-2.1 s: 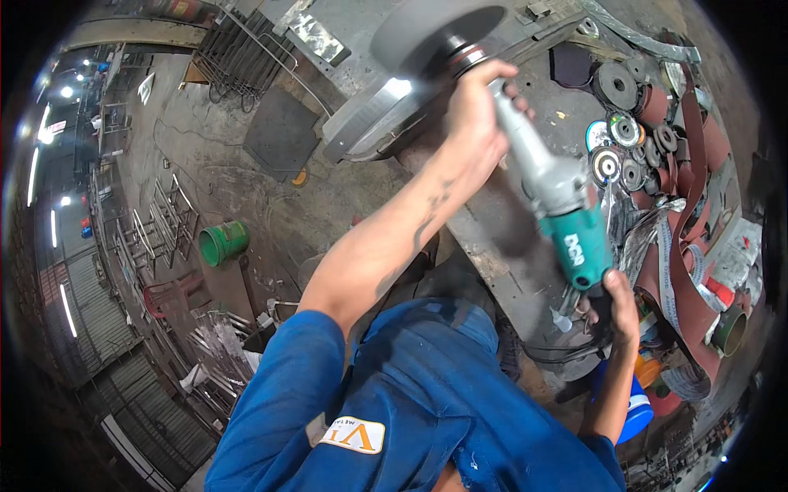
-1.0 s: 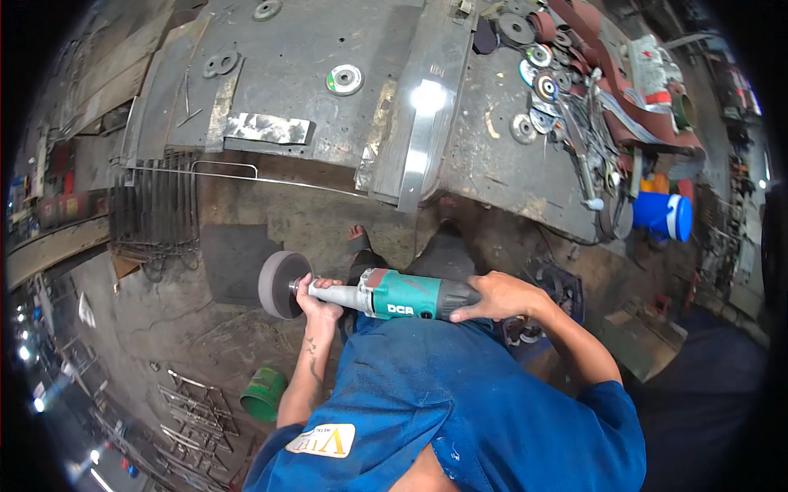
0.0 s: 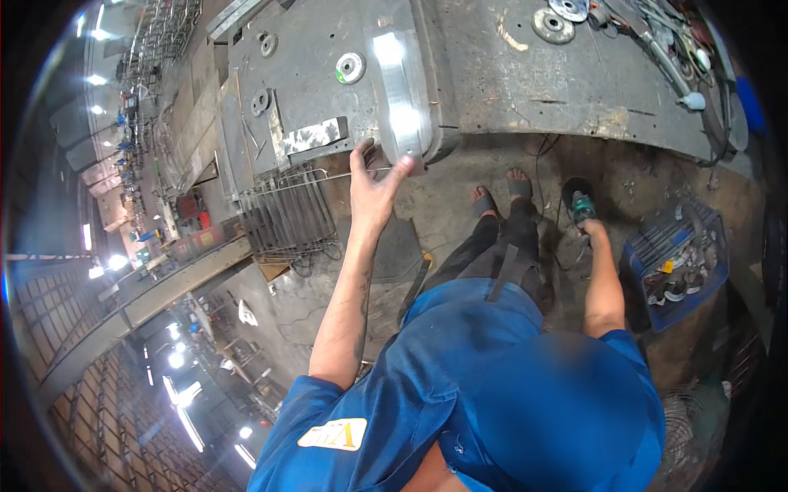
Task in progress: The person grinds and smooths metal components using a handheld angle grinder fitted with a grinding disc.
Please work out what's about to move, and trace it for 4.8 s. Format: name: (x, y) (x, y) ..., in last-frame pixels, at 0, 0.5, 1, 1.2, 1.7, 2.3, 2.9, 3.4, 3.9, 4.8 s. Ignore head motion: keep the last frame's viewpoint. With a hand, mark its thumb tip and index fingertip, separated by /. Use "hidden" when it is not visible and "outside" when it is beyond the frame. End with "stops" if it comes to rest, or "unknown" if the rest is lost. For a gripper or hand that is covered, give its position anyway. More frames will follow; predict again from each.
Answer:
teal handheld grinder with grey wheel: (581, 207) (576, 213) (566, 220) (579, 207) (568, 230) (571, 220) (573, 218) (572, 223) (580, 225) (580, 225)
curved steel strip frame with wire loop: (323, 180) (323, 199) (323, 199) (323, 199) (323, 199) (323, 199) (323, 199) (323, 181) (312, 180) (210, 174)
left hand: (404, 160)/(371, 142) (366, 307)/(361, 303) (411, 244)/(406, 243) (434, 231)/(426, 226) (447, 221)/(438, 213) (431, 242)/(419, 232) (340, 208)/(317, 188) (323, 175)/(317, 160) (329, 177)/(331, 169) (239, 150)/(235, 147)
right hand: (576, 222)/(578, 225) (578, 229)/(576, 229) (569, 249)/(572, 247) (570, 223)/(574, 221) (557, 251)/(563, 255) (570, 230)/(571, 232) (575, 233)/(590, 234) (559, 244)/(575, 245) (522, 262)/(538, 260) (511, 268)/(521, 270)

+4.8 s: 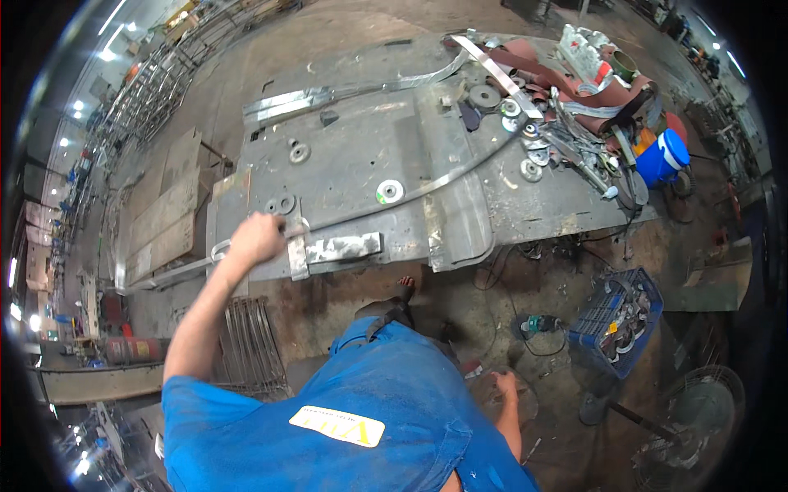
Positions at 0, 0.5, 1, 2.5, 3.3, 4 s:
curved steel strip frame with wire loop: (332, 223) (334, 62) (351, 74) (378, 79) (360, 80) (346, 86)
left hand: (287, 234)/(278, 231) (339, 71)/(317, 72) (356, 85)/(337, 87) (383, 80)/(370, 92) (345, 101)/(350, 88) (347, 100)/(338, 93)
right hand: (494, 371)/(501, 371) (467, 407)/(470, 412) (413, 406)/(413, 411) (418, 412)/(423, 418) (414, 404)/(415, 409) (435, 395)/(435, 402)

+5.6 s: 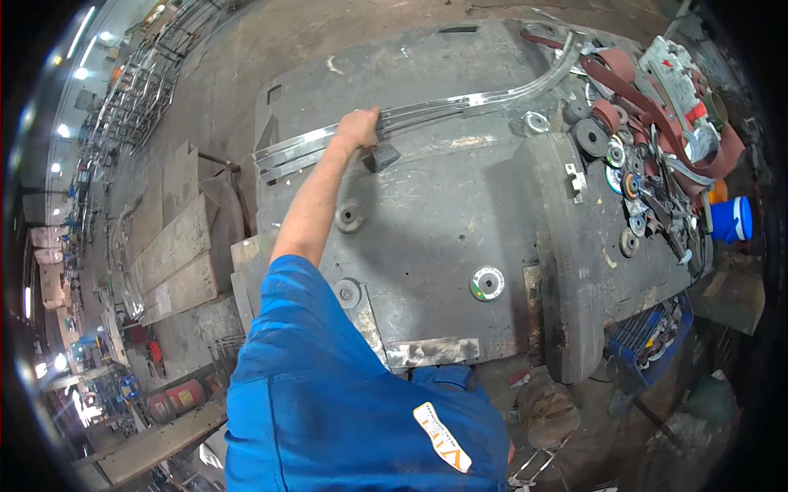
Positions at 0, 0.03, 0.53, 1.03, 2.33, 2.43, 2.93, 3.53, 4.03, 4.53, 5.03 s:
curved steel strip frame with wire loop: (394, 112) (394, 112) (403, 121) (412, 114) (400, 112) stops
left hand: (378, 142)/(374, 117) (376, 142)/(373, 118) (374, 145)/(377, 126) (379, 141)/(373, 121) (503, 250)/(499, 228) (512, 279)/(508, 255) (536, 390)/(543, 374) (477, 419)/(477, 406) (428, 419)/(424, 408) (450, 421)/(447, 410) (486, 438)/(484, 427)
right hand: (502, 436)/(500, 437) (501, 436)/(500, 438) (497, 431)/(495, 433) (486, 432)/(487, 431) (493, 439)/(487, 442) (495, 447)/(487, 450) outside outside outside outside outside

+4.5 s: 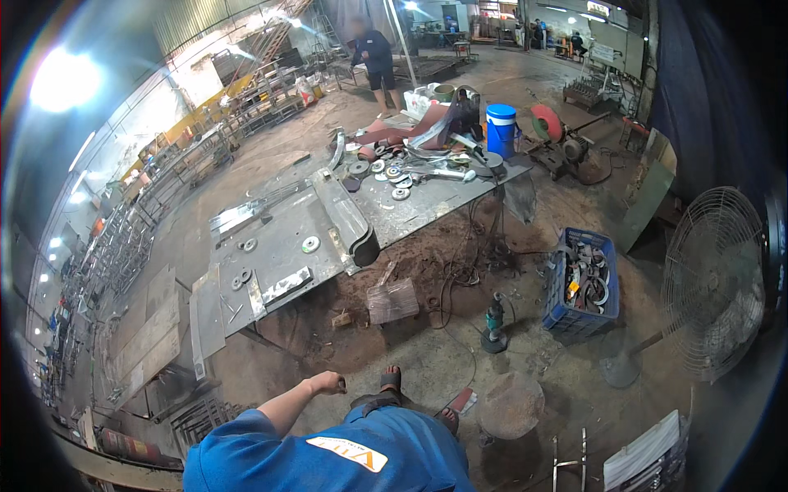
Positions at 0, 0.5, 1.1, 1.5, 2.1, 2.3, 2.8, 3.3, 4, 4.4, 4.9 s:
curved steel strip frame with wire loop: hidden (644, 491) outside outside (650, 321) (586, 263) (436, 330) (331, 335) (304, 327) stops
left hand: (346, 392)/(343, 386) (378, 390)/(374, 383) (457, 404)/(446, 396) (551, 480)/(568, 452) (611, 390)/(611, 378) (545, 320)/(545, 306) (348, 403)/(345, 399) (264, 393)/(263, 384) (234, 364)/(236, 356) stops
right hand: outside outside outside outside (497, 431)/(505, 424) (537, 412)/(549, 391) (499, 282)/(497, 271) (402, 263)/(400, 275) (353, 292)/(354, 302) stops

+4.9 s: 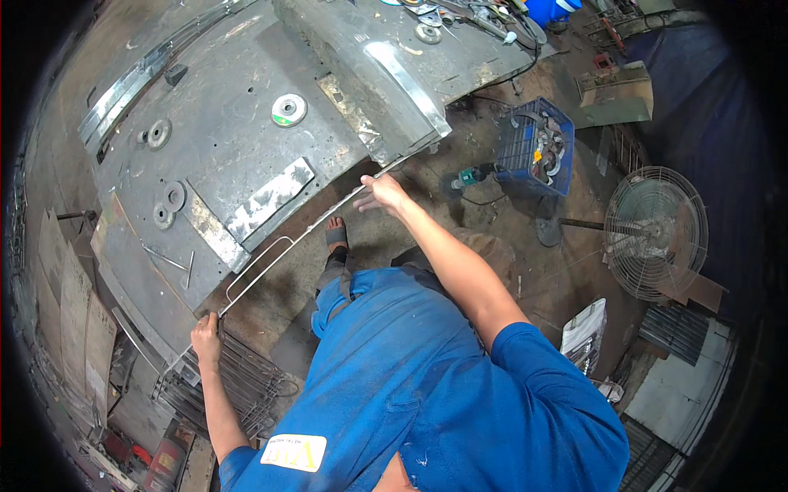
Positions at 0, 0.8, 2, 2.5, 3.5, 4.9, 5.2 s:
curved steel strip frame with wire loop: (303, 236) (304, 236) (301, 239) (301, 240) (296, 245) (386, 168) (384, 166)
left hand: (217, 326)/(215, 316) (222, 316)/(219, 310) (229, 313)/(222, 311) (229, 314)/(221, 316) (244, 309)/(233, 311) (376, 34)/(342, 26) (377, 30)/(349, 25)
right hand: (363, 175)/(362, 183) (367, 178)/(372, 186) (446, 132)/(449, 136) (444, 135)/(450, 130) (461, 127)/(464, 132) (426, 153)/(424, 148) (426, 154)/(420, 142)

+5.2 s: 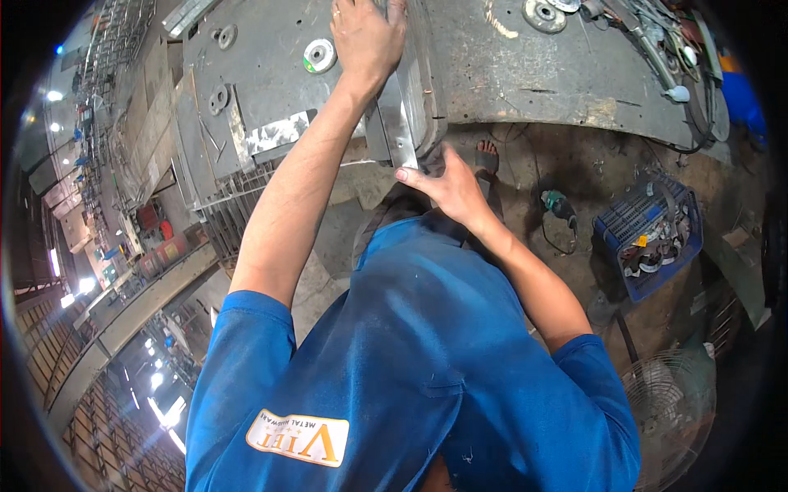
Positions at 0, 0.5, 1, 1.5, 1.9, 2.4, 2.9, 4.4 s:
curved steel strip frame with wire loop: (351, 164) (358, 162) (353, 165) (304, 182) (305, 183) (301, 194) (300, 193) (290, 203)
left hand: outside outside outside (362, 114)/(344, 100) (406, 159)/(368, 152) (418, 158)/(394, 163) (420, 160)/(396, 163) (446, 111)/(369, 66)
right hand: (402, 176)/(447, 148) (404, 177)/(439, 160) (410, 160)/(429, 163) (557, 187)/(569, 186) (505, 147)/(509, 146) (410, 69)/(441, 48) (411, 69)/(443, 50) (421, 65)/(442, 44)

